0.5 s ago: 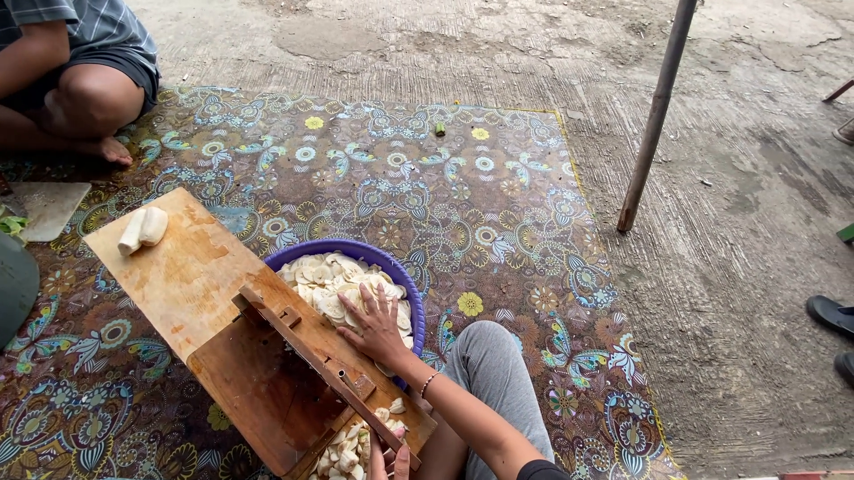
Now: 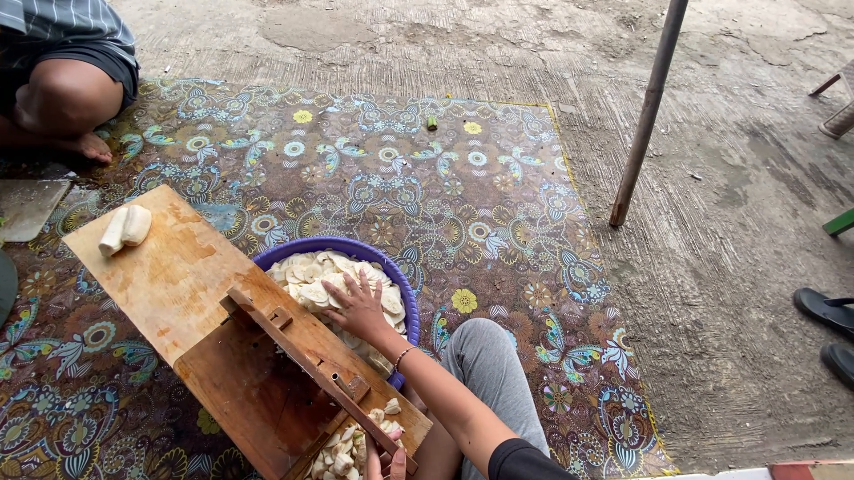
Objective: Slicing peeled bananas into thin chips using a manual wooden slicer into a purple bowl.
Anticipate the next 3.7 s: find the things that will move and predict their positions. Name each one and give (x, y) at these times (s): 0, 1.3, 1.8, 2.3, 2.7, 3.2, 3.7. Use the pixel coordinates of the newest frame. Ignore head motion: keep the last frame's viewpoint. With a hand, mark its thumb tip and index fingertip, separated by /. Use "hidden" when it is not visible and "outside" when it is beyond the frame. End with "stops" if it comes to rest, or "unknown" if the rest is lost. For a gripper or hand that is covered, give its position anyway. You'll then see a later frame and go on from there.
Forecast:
pile of thin banana slices: (334, 288) (334, 309) (342, 303) (348, 302) (349, 296) (337, 308) (336, 305)
left hand: (398, 449)/(373, 422) (395, 457)/(389, 433) (394, 457)/(395, 437) (393, 455)/(397, 437) (391, 448)/(395, 431) (388, 449)/(392, 434) (389, 448)/(392, 444)
right hand: (322, 316)/(322, 285) (354, 270)/(345, 284) (322, 317)/(308, 298) (300, 307)/(290, 288) (289, 296)/(279, 279) (320, 268)/(306, 270) (343, 255)/(341, 238)

